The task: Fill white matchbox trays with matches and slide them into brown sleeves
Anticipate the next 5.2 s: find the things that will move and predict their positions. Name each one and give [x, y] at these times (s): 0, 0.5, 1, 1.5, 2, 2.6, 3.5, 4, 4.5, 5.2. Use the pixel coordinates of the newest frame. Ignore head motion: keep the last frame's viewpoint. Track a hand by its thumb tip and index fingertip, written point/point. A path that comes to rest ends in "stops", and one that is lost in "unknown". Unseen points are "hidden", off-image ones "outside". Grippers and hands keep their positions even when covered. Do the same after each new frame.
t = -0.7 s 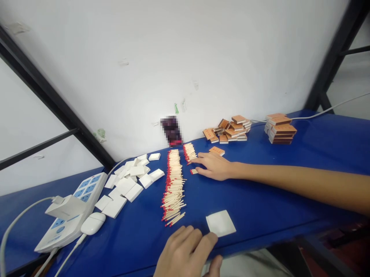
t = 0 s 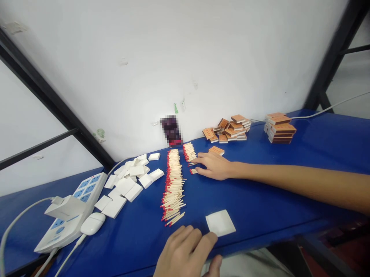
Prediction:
right hand: [196, 169]/[192, 166] [196, 170]/[193, 166] [195, 169]/[191, 162] [196, 168]/[194, 165] [197, 166]/[196, 166] [198, 167]/[195, 166] [198, 168]/[197, 170] [198, 170]/[196, 173] [199, 169]/[197, 172] [199, 172]/[191, 172]

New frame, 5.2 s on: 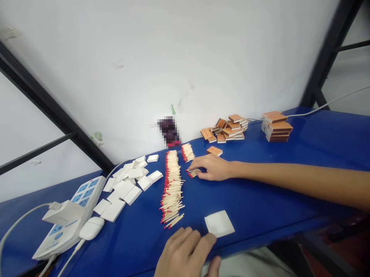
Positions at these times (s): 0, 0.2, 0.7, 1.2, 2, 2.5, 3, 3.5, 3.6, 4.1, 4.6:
small bunch of red-tipped matches: [194, 172] [194, 173] [193, 172] [192, 173] [210, 182] [205, 184] [206, 185] [209, 199] [209, 199] [211, 194] [211, 193]
left hand: [210, 251]/[214, 238] [209, 251]/[214, 238] [208, 251]/[214, 238] [210, 252]/[214, 238] [203, 250]/[212, 236] [223, 263]/[220, 229] [208, 246]/[216, 226] [210, 246]/[217, 227] [209, 246]/[216, 228] [206, 246]/[214, 229] [204, 242]/[211, 228]
right hand: [198, 173]/[189, 173] [197, 176]/[189, 174] [196, 174]/[192, 176] [196, 173]/[195, 176] [215, 184]/[206, 183] [214, 186]/[201, 186] [217, 189]/[202, 188] [218, 202]/[208, 205] [219, 203]/[209, 206] [219, 198]/[209, 202] [221, 197]/[211, 200]

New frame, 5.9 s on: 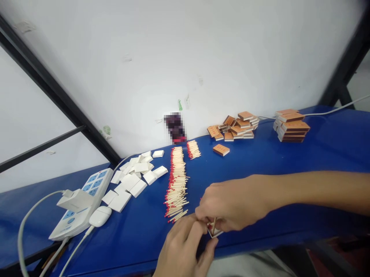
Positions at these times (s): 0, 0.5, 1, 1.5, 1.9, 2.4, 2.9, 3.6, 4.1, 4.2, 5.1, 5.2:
white matchbox tray: [216, 229] [222, 228] [220, 224] [218, 227] [218, 226] [221, 224] stops
small bunch of red-tipped matches: [213, 225] [216, 223] [220, 230] stops
single red-tipped match: hidden [202, 205] [202, 205] [202, 205] [202, 205] [202, 205] [202, 205] [205, 193] [223, 191] [226, 187] [220, 176] [213, 177]
left hand: [208, 237]/[210, 232] [210, 237]/[214, 236] [209, 237]/[214, 223] [209, 238]/[218, 226] [209, 238]/[217, 227] [210, 238]/[216, 221] [210, 238]/[217, 227] stops
right hand: [219, 229]/[215, 232] [222, 231]/[219, 233] [226, 222]/[222, 223] [225, 221]/[235, 226] [219, 224]/[234, 228] [223, 202]/[220, 202] [216, 201]/[206, 204] [203, 197]/[206, 183] [221, 196]/[221, 178] [223, 192]/[220, 174] [218, 180]/[215, 176] [217, 178]/[215, 178]

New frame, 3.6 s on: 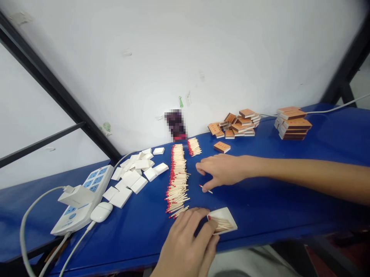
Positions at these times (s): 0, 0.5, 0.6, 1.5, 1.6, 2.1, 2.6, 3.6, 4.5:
white matchbox tray: [223, 221] [223, 221] [223, 221] [223, 221] [223, 221] [222, 220] [222, 220] [208, 219] [211, 215]
small bunch of red-tipped matches: [223, 225] [223, 225] [223, 225] [223, 225] [223, 225] [223, 225] [223, 225] [208, 221] [211, 217]
single red-tipped match: [206, 189] [224, 187] [227, 183] [221, 172] [214, 173] [217, 174] [213, 173] hidden hidden
left hand: [212, 234]/[219, 224] [212, 234]/[218, 224] [212, 235]/[219, 225] [211, 234]/[218, 226] [211, 235]/[218, 225] [211, 234]/[218, 225] [214, 232]/[217, 214] [202, 226]/[206, 212] [203, 223]/[208, 218]
right hand: [204, 193]/[207, 179] [222, 193]/[221, 174] [224, 188]/[221, 171] [219, 176]/[216, 172] [217, 174]/[215, 175] [214, 170]/[215, 178] [221, 174]/[220, 174] [215, 211]/[221, 212] [221, 212]/[222, 209]

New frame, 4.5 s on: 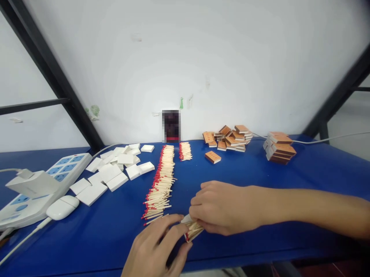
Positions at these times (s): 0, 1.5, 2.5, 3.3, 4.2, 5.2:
brown matchbox sleeve: hidden [195, 144] [195, 144] [203, 144] [206, 145] [206, 145]
left hand: [182, 235]/[188, 230] [182, 235]/[189, 225] [184, 240]/[190, 229] [185, 242]/[189, 233] [187, 244]/[193, 232] [183, 245]/[188, 233]
right hand: [202, 225]/[204, 221] [200, 227]/[200, 224] [204, 229]/[209, 234] [202, 144]/[199, 143] [191, 161]/[188, 154] [189, 162]/[185, 154]

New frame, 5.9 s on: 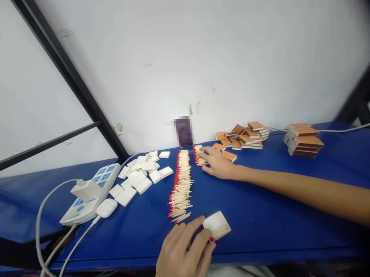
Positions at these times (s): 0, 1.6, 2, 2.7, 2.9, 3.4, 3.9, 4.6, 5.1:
white matchbox tray: [217, 226] hidden hidden [219, 231] [218, 232] stops
right hand: [203, 165]/[197, 157] [212, 163]/[207, 161] [212, 170]/[213, 171] [206, 169]/[205, 170] [207, 169]/[206, 171] [209, 170]/[204, 168] [209, 171]/[202, 171] [208, 170]/[202, 172] [207, 171]/[200, 170]

